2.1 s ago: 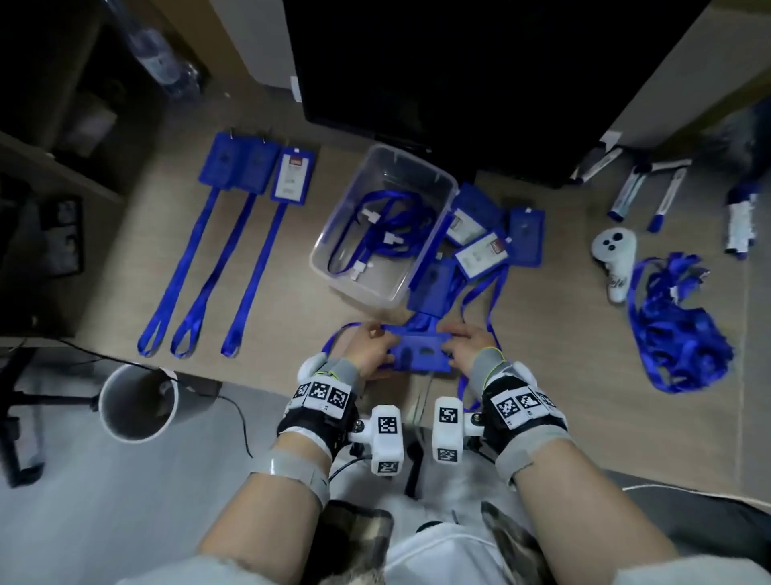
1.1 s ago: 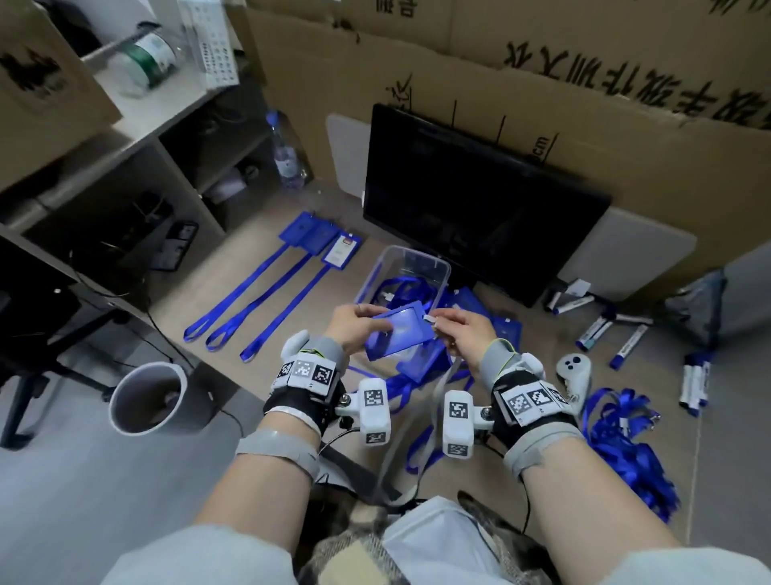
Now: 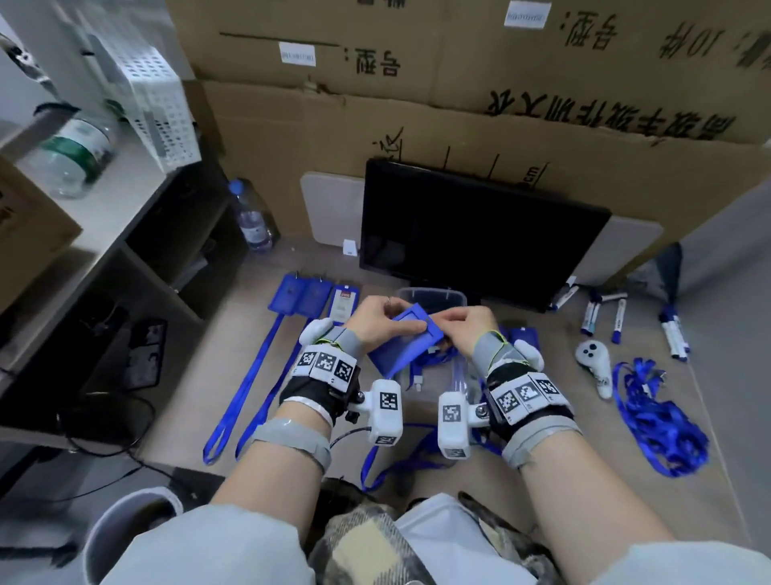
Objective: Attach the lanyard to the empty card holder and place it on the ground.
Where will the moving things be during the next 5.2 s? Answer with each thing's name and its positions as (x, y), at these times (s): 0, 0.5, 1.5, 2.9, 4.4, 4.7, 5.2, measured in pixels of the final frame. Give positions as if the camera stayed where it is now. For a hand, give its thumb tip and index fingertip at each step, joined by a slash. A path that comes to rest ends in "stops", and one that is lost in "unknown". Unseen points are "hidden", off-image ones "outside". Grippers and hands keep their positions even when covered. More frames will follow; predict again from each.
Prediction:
empty blue card holder: (405, 341) (373, 311) (457, 339) (602, 365) (427, 367) (406, 367) (383, 370)
grey lanyard: (459, 372) (463, 350) hidden (421, 346) stops
blue lanyard with white clip: hidden hidden hidden (653, 387) (456, 438) (442, 430) (409, 464)
left hand: (425, 324)/(419, 320) (375, 285)/(363, 291) (463, 316)/(458, 321) (610, 348)/(604, 352) (443, 345)/(445, 327) (420, 346)/(423, 324) (398, 344)/(398, 334)
right hand: (430, 322)/(426, 326) (472, 322)/(474, 324) (520, 348)/(515, 342) (654, 351)/(643, 345) (466, 334)/(464, 330) (446, 329)/(441, 325) (411, 338)/(412, 341)

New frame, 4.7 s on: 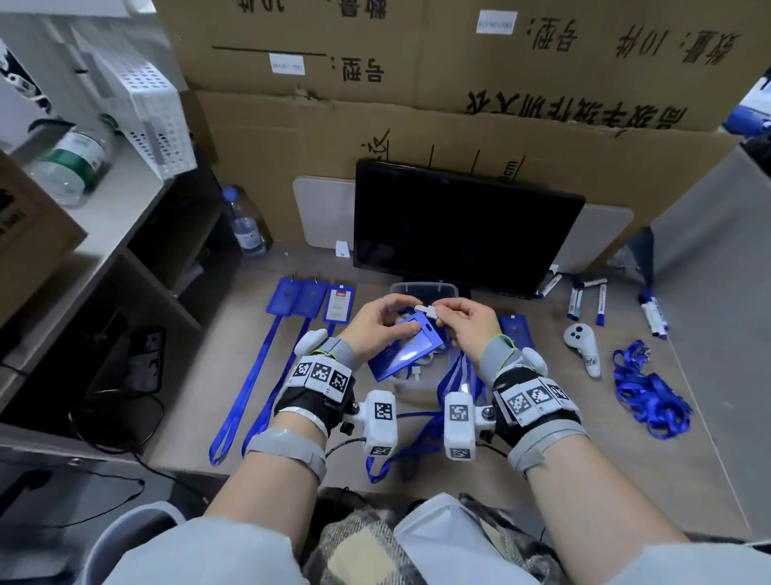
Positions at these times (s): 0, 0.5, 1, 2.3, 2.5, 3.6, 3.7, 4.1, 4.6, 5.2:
empty blue card holder: (406, 346) (386, 350) (398, 353) (373, 339) (354, 343) (239, 328) (236, 330) (255, 320) (264, 329) (269, 333)
blue lanyard with white clip: (443, 404) (418, 435) (434, 425) (406, 415) (389, 400) (224, 412) (221, 423) (229, 424) (223, 414) (240, 409)
left hand: (417, 325)/(419, 305) (397, 325)/(397, 316) (411, 326)/(425, 304) (368, 312)/(368, 318) (346, 316)/(342, 319) (203, 371)/(218, 380) (203, 379)/(211, 389) (213, 372)/(229, 383) (213, 398)/(225, 409) (239, 379)/(242, 389)
right hand: (441, 310)/(435, 307) (409, 319)/(409, 322) (417, 332)/(427, 335) (390, 363)/(386, 358) (379, 337)/(375, 344) (241, 342)/(249, 343) (235, 345)/(243, 347) (253, 334)/(260, 339) (268, 341)/(268, 341) (274, 339)/(271, 340)

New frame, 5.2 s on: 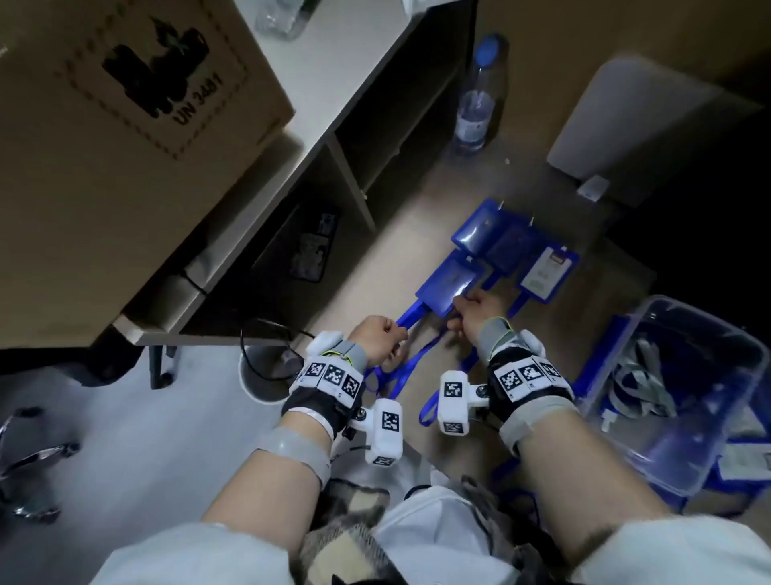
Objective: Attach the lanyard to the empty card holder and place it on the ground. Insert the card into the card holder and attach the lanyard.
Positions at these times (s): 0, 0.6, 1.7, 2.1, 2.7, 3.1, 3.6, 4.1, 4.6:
blue card holder with white card: (744, 462) (744, 462) (744, 462) (744, 462) (742, 462) (708, 438) (713, 434) outside (730, 445)
blue lanyard with plastic clip: hidden hidden (702, 505) (702, 505) (641, 489) (636, 464) (651, 473) (742, 510) (745, 487)
left hand: (404, 333)/(403, 347) (392, 317)/(397, 324) (418, 339)/(414, 329) (513, 375)/(520, 369) (697, 424)/(701, 437) (722, 423)/(723, 420) (764, 450)/(770, 446) outside outside
right hand: (456, 300)/(454, 303) (456, 284)/(453, 290) (470, 320)/(468, 311) (566, 383)/(567, 376) outside (763, 466)/(762, 450) outside outside outside

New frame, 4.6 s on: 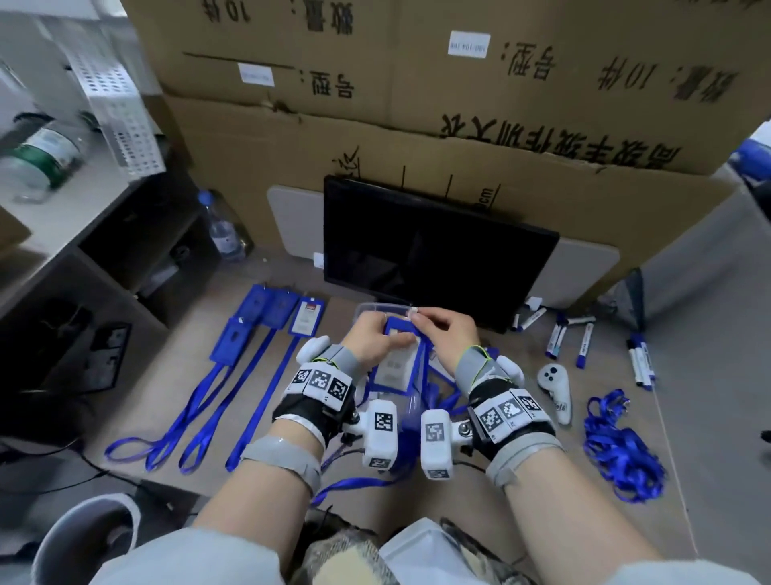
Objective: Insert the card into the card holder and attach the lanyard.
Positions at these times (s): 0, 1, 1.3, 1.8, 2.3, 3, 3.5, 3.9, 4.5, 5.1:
blue card holder with white card: (398, 359) (351, 361) (376, 377) (479, 393) (560, 417) (542, 394) (542, 395) (547, 406) (477, 395) (493, 385)
blue lanyard with plastic clip: (428, 386) (394, 357) (394, 357) (394, 357) (394, 357) (394, 357) (394, 357) (394, 357) hidden hidden
blue lanyard with metal clip: hidden hidden hidden hidden (625, 434) (595, 415) (626, 415) (645, 429) (538, 394) (602, 420)
left hand: (416, 336)/(409, 340) (347, 340)/(338, 343) (370, 356)/(364, 363) (494, 373)/(483, 371) (599, 399)/(583, 396) (572, 366)/(562, 366) (575, 371)/(571, 357) (604, 375)/(604, 385) (524, 365)/(530, 360) (532, 375)/(519, 356)
right hand: (415, 315)/(411, 309) (410, 346)/(408, 338) (426, 368)/(426, 345) (540, 411)/(527, 393) (610, 427)/(612, 423) (591, 411)/(591, 410) (611, 385)/(617, 380) (611, 368)/(611, 358) (524, 358)/(525, 343) (572, 337)/(567, 342)

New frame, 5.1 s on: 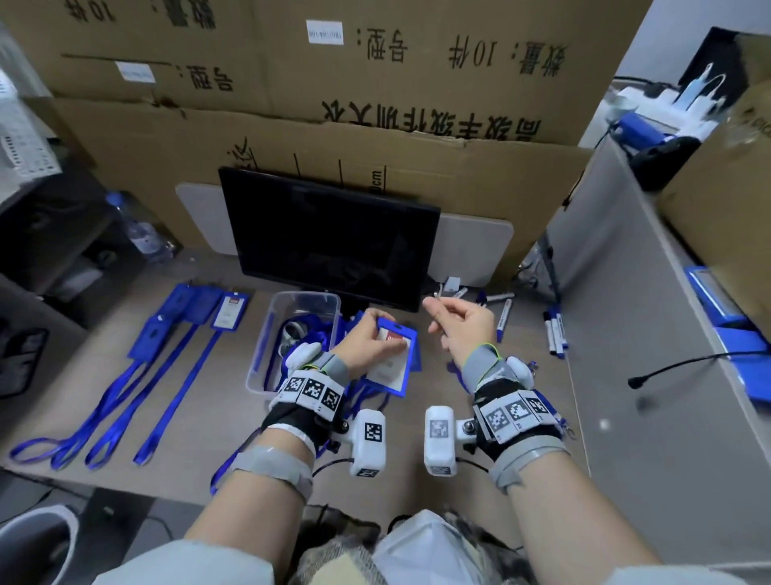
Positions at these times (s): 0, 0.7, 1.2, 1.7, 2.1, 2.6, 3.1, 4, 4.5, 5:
blue card holder with white card: (389, 358) (349, 360) (291, 356) (278, 363) (267, 352) (270, 353) (292, 364) (297, 361) (212, 330) (124, 357)
blue lanyard with metal clip: (460, 374) (424, 378) (328, 386) (303, 400) (291, 390) (287, 399) (302, 399) (316, 418) (166, 429) (42, 454)
left hand: (403, 339)/(394, 324) (369, 331)/(365, 340) (307, 332)/(295, 342) (286, 338)/(287, 347) (272, 322)/(281, 319) (269, 318)/(270, 320) (294, 332)/(297, 333) (295, 342)/(298, 351) (179, 340)/(189, 354) (74, 379)/(79, 400)
right hand: (430, 298)/(431, 305) (377, 338)/(378, 334) (314, 340)/(312, 338) (309, 333)/(306, 344) (293, 324)/(293, 326) (298, 340)/(298, 338) (299, 333)/(302, 331) (295, 326)/(297, 325) (208, 321)/(212, 324) (115, 335)/(121, 347)

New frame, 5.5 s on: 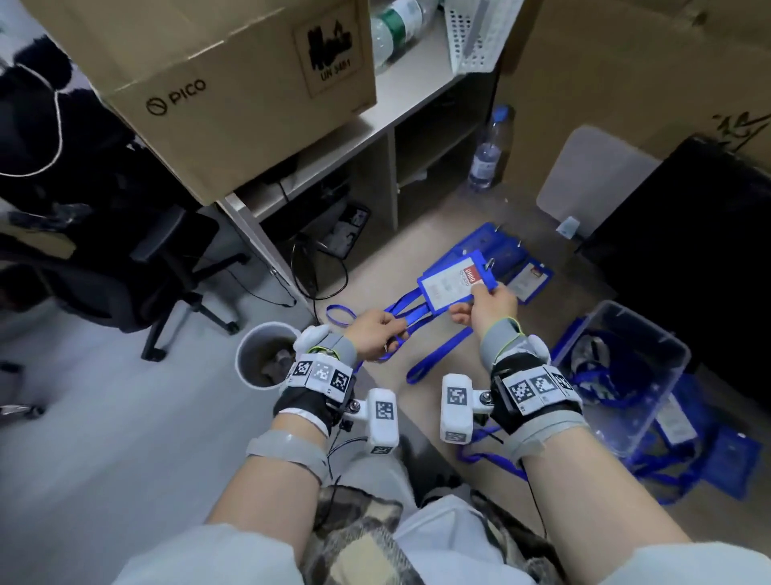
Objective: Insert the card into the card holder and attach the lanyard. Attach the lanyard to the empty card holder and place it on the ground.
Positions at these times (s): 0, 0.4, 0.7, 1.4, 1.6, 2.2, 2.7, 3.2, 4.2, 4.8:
blue card holder with white card: (455, 283) (464, 299) (473, 292) (469, 288) (466, 292) (463, 285) stops
blue lanyard with metal clip: (392, 338) (400, 338) (412, 319) (415, 310) (414, 312) (420, 325) stops
empty blue card holder: hidden hidden hidden hidden hidden hidden (613, 449) (613, 449) (653, 419) (624, 388)
blue lanyard: hidden hidden hidden hidden hidden hidden (558, 473) (558, 473) (637, 484) (618, 461)
left hand: (403, 320)/(404, 339) (412, 330)/(410, 339) (423, 315)/(423, 318) (422, 308)/(429, 306) (424, 309)/(426, 308) (499, 313)/(498, 314) (605, 394)/(606, 396) (626, 403)/(628, 409) (723, 420)/(715, 422) (679, 396)/(680, 389)
right hand: (478, 289)/(473, 286) (485, 298)/(485, 302) (491, 289)/(491, 293) (485, 280)/(485, 284) (484, 281)/(485, 288) (541, 317)/(539, 309) (665, 459)/(663, 448) (652, 465)/(656, 467) (715, 438)/(719, 441) (703, 378)/(701, 371)

